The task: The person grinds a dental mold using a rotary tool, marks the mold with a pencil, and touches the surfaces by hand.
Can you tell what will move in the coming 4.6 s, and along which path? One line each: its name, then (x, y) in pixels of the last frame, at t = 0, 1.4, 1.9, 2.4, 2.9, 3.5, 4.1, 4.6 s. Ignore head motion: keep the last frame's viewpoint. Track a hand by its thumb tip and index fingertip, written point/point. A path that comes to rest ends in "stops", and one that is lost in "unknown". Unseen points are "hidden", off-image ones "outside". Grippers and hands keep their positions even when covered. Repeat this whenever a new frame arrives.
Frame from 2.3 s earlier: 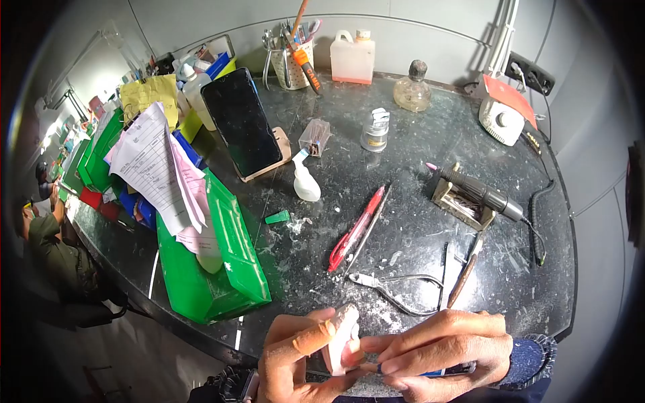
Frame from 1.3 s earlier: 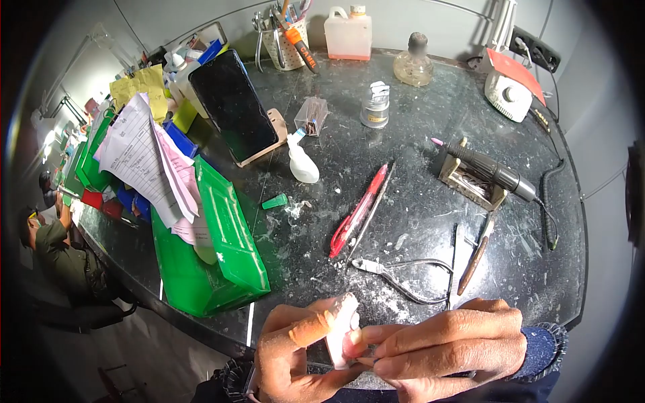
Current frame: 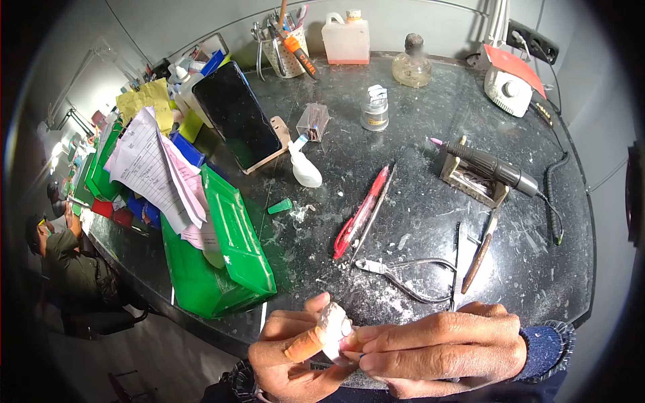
pink and white dental mold: (334, 332) (329, 338) (327, 342) (328, 345) (326, 346) (319, 347) (323, 365) (330, 361)
short blue pencil: (363, 358) (453, 296) (446, 221) (442, 221) (438, 222) (410, 215) (402, 212) (402, 212)
left hand: (362, 346)/(320, 324) (374, 358)/(288, 319) (374, 359)/(286, 330) (376, 361)/(289, 334) (372, 360)/(284, 331) (377, 374)/(276, 303) (281, 398)/(314, 299) (297, 393)/(318, 308)
right hand: (381, 366)/(368, 358) (435, 302)/(429, 280) (429, 227)/(418, 210) (427, 226)/(417, 210) (426, 227)/(414, 209) (413, 247)/(421, 205) (364, 379)/(369, 354) (369, 371)/(369, 344)

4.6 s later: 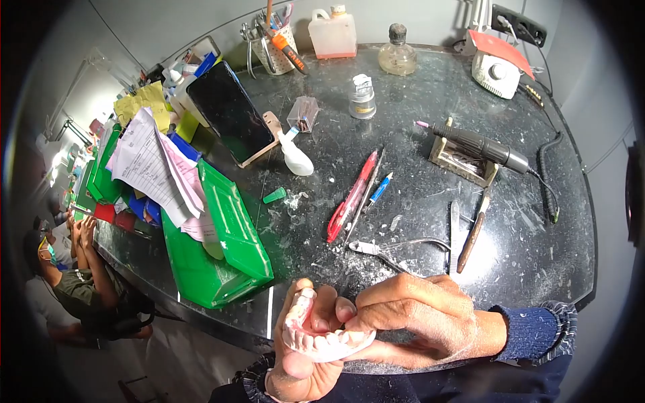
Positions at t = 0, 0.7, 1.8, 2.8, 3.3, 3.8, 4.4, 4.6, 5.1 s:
pink and white dental mold: (321, 335) (314, 339) (315, 339) (308, 345) (302, 351) (301, 350) (308, 342) stops
left hand: (287, 367)/(310, 286) (281, 383)/(300, 267) (285, 370)/(314, 276) (333, 370)/(247, 264) (341, 348)/(251, 299) (348, 345)/(249, 311) (356, 354)/(237, 299) (350, 359)/(245, 289) (339, 361)/(244, 270)
right hand: (360, 346)/(356, 315) (366, 356)/(358, 331) (369, 354)/(357, 331) (383, 345)/(361, 330) (360, 352)/(355, 335) (356, 339)/(354, 327) (362, 332)/(345, 294) (363, 336)/(348, 300) (362, 337)/(350, 303)

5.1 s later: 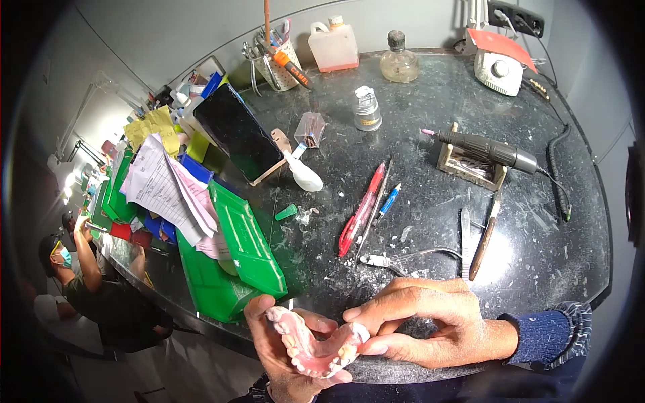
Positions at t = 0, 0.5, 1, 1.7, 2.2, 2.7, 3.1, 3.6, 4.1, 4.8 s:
pink and white dental mold: (316, 350) (310, 359) (315, 359) (319, 342) (318, 345) (318, 344) (321, 342) (327, 337) (323, 340) (319, 337)
left hand: (346, 372)/(256, 287) (346, 371)/(209, 320) (351, 365)/(215, 350) (328, 360)/(261, 297) (320, 361)/(259, 295) (311, 351)/(261, 320) (286, 358)/(279, 303) (296, 361)/(276, 318) (292, 349)/(286, 292) (327, 330)/(293, 342)
right hand: (367, 349)/(355, 317) (364, 347)/(353, 317) (365, 340)/(355, 315) (361, 351)/(351, 316) (358, 352)/(342, 320) (359, 359)/(346, 324) (357, 350)/(343, 313) (357, 344)/(348, 314) (357, 364)/(350, 324) (356, 354)/(348, 321)

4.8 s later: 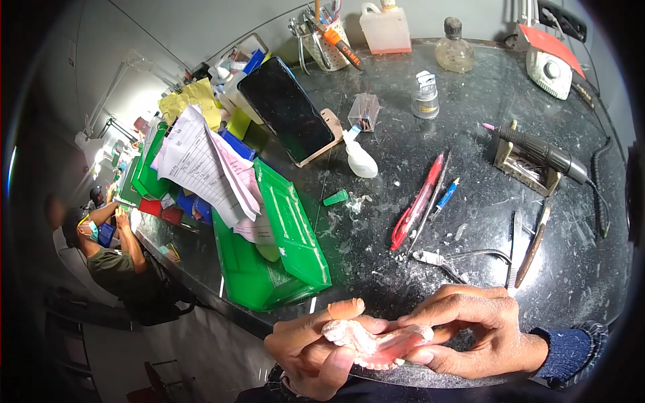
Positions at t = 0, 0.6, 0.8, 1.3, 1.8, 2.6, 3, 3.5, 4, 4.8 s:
pink and white dental mold: (376, 344) (373, 328) (371, 330) (373, 339) (374, 337) (375, 337) (369, 344) (367, 356) (372, 356) (360, 351)
short blue pencil: (446, 195) (446, 195) (446, 195) (446, 195) (446, 195) (446, 195) (446, 195) (449, 212) (454, 248) (406, 376)
left hand: (388, 337)/(352, 352) (345, 330)/(350, 284) (347, 332)/(345, 286) (337, 337)/(348, 290) (341, 337)/(318, 299) (345, 337)/(343, 293) (339, 333)/(360, 291) (343, 339)/(359, 317) (343, 350)/(349, 316) (356, 333)/(302, 338)
right hand: (408, 361)/(405, 326) (401, 361)/(403, 335) (403, 366)/(396, 343) (399, 377)/(395, 354) (403, 373)/(402, 342) (401, 381)/(398, 357) (438, 361)/(447, 324) (461, 210)/(454, 200) (438, 268)/(449, 234) (383, 387)/(376, 369)

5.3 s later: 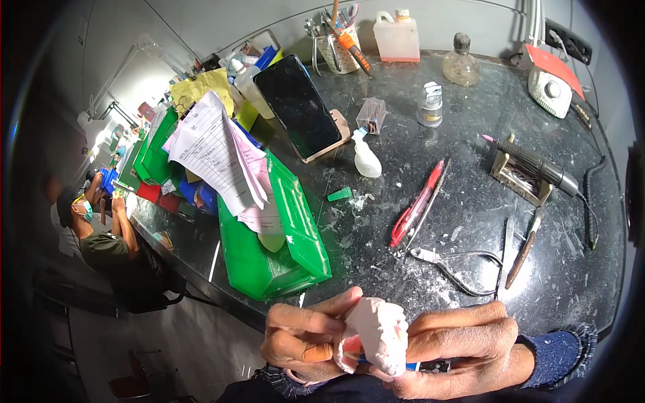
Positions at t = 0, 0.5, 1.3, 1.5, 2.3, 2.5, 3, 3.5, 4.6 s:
pink and white dental mold: (373, 337) (371, 338) (369, 341) (370, 343) (357, 362) (361, 362) (362, 359) (369, 346) (366, 328)
short blue pencil: (411, 366) (410, 373) (409, 376) (412, 364) (473, 219) (462, 219) (443, 253) (448, 238) (448, 238)
left hand: (375, 338)/(328, 335) (367, 345)/(317, 325) (364, 346)/(316, 325) (360, 336)/(315, 326) (325, 340)/(325, 306) (355, 348)/(339, 328) (351, 350)/(353, 334) (386, 349)/(322, 340) (376, 353)/(327, 333)
right hand: (390, 374)/(391, 356) (391, 383)/(392, 364) (389, 385)/(389, 368) (390, 377)/(393, 357) (455, 222)/(451, 220) (451, 225)/(443, 217) (461, 240)/(450, 214) (461, 267)/(448, 238) (416, 312)/(397, 267)

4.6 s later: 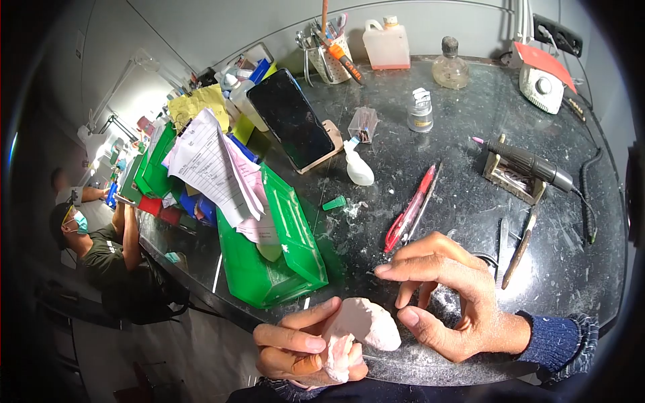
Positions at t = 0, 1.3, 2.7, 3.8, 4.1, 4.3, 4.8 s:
left hand: (369, 355)/(321, 336) (334, 360)/(302, 322) (330, 364)/(281, 337) (346, 363)/(319, 362) (347, 359)/(314, 350) (345, 355)/(326, 351) (350, 357)/(339, 355)
right hand: (404, 314)/(383, 271) (394, 333)/(381, 299) (394, 333)/(378, 294) (390, 332)/(371, 286) (390, 329)/(372, 282) (390, 328)/(372, 286) (391, 325)/(373, 296)

